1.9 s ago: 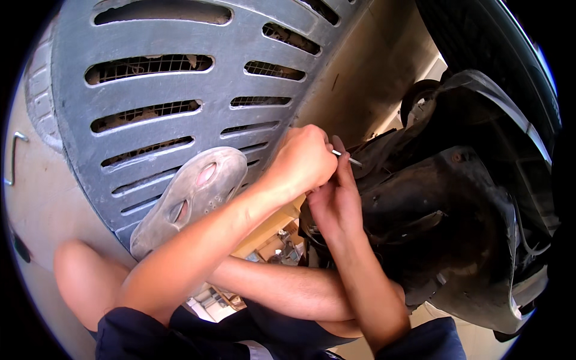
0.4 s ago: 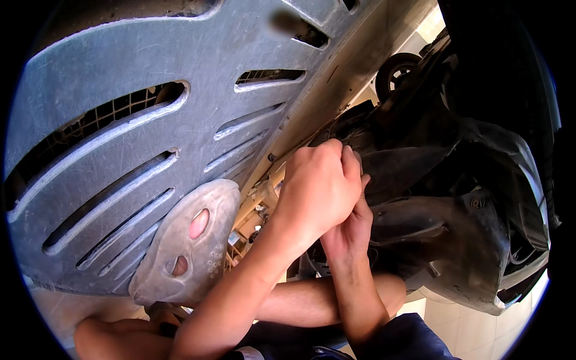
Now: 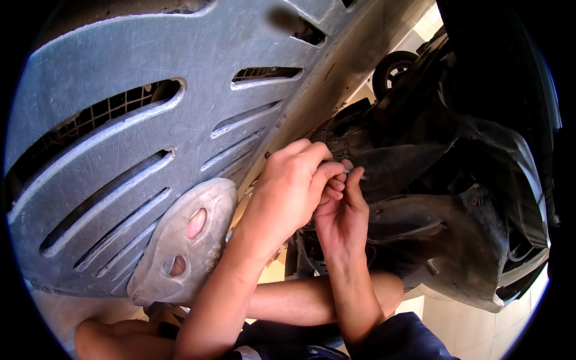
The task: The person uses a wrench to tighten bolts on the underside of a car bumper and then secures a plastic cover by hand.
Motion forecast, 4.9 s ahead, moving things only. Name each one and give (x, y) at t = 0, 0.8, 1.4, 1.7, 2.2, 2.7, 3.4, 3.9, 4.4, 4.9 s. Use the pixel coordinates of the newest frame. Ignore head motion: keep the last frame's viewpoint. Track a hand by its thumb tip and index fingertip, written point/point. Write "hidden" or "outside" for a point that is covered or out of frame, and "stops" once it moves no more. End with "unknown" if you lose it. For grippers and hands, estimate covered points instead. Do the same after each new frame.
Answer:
small silver L-shaped key wrench: (351, 173) (358, 177) (341, 168) (346, 170) (340, 177) (342, 169) (347, 169) (340, 169) (343, 172) (346, 169)
left hand: (333, 164)/(327, 165) (345, 171)/(334, 168) (328, 163)/(332, 142) (334, 165)/(326, 169) (336, 181)/(330, 175) (336, 157)/(327, 166) (333, 164)/(320, 163) (329, 181)/(330, 165) (338, 159)/(328, 159) (340, 172)/(328, 174)

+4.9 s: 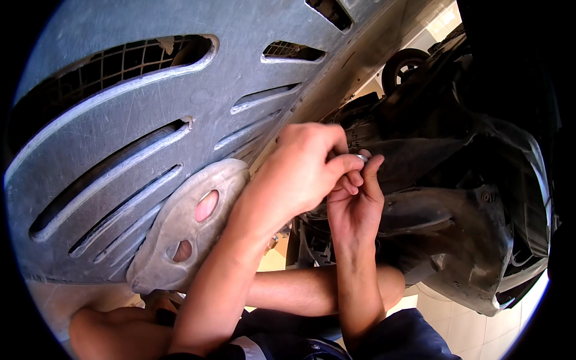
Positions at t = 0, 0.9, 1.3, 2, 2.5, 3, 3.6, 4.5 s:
small silver L-shaped key wrench: (362, 158) (374, 170) (362, 149) (361, 162) (362, 160) (366, 158) (357, 148) (364, 158)
left hand: (357, 161)/(345, 163) (362, 155)/(354, 152) (362, 147)/(352, 147) (350, 153)/(343, 146) (352, 162)/(354, 150) (356, 161)/(363, 150) (360, 153)/(359, 146) (360, 162)/(361, 149)
right hand: (382, 159)/(363, 155) (375, 160)/(357, 154) (376, 163)/(362, 154) (373, 160)/(358, 150) (378, 163)/(355, 147) (367, 223)/(333, 204) (390, 310)/(377, 275) (380, 341)/(378, 313)

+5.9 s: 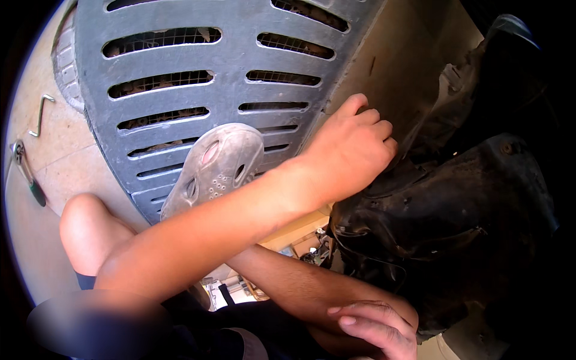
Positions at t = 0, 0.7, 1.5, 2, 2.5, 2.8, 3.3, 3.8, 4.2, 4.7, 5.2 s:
left hand: (375, 154)/(379, 150) (365, 159)/(383, 146) (378, 153)/(379, 146) (380, 150)/(390, 138) (390, 150)/(383, 151) (382, 154)/(386, 138) (387, 159)/(384, 162) (380, 153)/(381, 147) (383, 153)/(380, 149) (380, 159)/(382, 151) (387, 157)/(382, 158)
right hand: outside/(347, 320) outside/(349, 320) outside/(348, 318) outside/(346, 314) (345, 359)/(348, 309) (347, 355)/(349, 305) (344, 356)/(349, 305) (348, 348)/(351, 297) stops

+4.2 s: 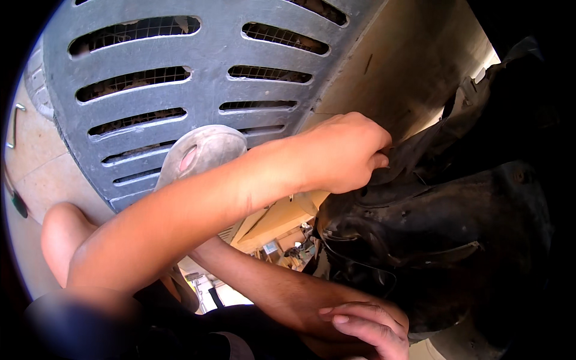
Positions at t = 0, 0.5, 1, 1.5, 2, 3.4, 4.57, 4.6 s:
small silver L-shaped key wrench: hidden hidden hidden hidden hidden (358, 172) (365, 150) (365, 149)
black plastic underbody cover flap: (432, 139) (432, 139) (432, 139) (432, 139) (432, 139) (432, 139) (391, 138) (390, 138)
left hand: (379, 161)/(376, 156) (376, 167)/(379, 159) (382, 164)/(377, 165) (383, 166)/(381, 160) (379, 163)/(377, 158) (372, 183)/(379, 165) (381, 155)/(383, 153) (381, 155)/(383, 154)
right hand: outside/(342, 319) outside/(342, 321) outside/(345, 319) outside/(343, 319) outside/(341, 324) (424, 248)/(430, 210) (408, 173)/(408, 145) (409, 173)/(408, 145)

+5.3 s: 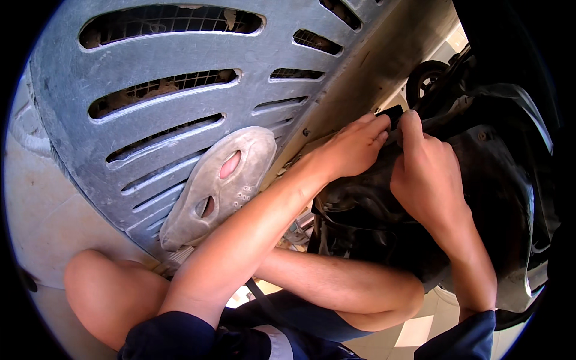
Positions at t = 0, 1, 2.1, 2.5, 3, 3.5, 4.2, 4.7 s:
left hand: (386, 134)/(386, 129) (386, 132)/(382, 130) (392, 133)/(384, 136) (392, 131)/(385, 136) (377, 119)/(370, 131) (362, 90)/(357, 108) unknown
right hand: (411, 156)/(410, 132) (411, 152)/(409, 130) (418, 172)/(414, 147) (419, 172)/(413, 148) (416, 175)/(413, 152) (421, 188)/(414, 164) (395, 294)/(395, 277) (402, 247)/(404, 226)

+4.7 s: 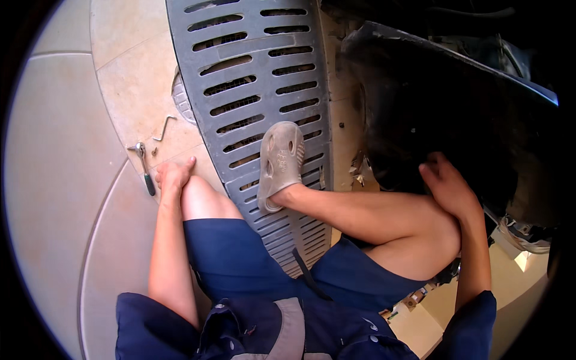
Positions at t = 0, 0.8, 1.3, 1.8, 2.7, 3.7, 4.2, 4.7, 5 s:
small silver L-shaped key wrench: hidden hidden hidden hidden hidden (374, 170) (378, 176) (376, 126) (379, 116)
left hand: (194, 161)/(162, 170) (192, 150)/(168, 156) (185, 143)/(159, 150) (182, 145)/(162, 151) (273, 143)/(269, 141) (369, 179)/(383, 160) (370, 180)/(382, 166) (370, 132)/(373, 125) (378, 128)/(382, 116)
right hand: (421, 170)/(429, 157) (445, 165)/(441, 154) (437, 164)/(435, 158) (434, 170)/(433, 165) (432, 164)/(428, 157) (392, 184)/(394, 178) (368, 175)/(362, 177) (328, 224)/(326, 228) (317, 228)/(316, 231)

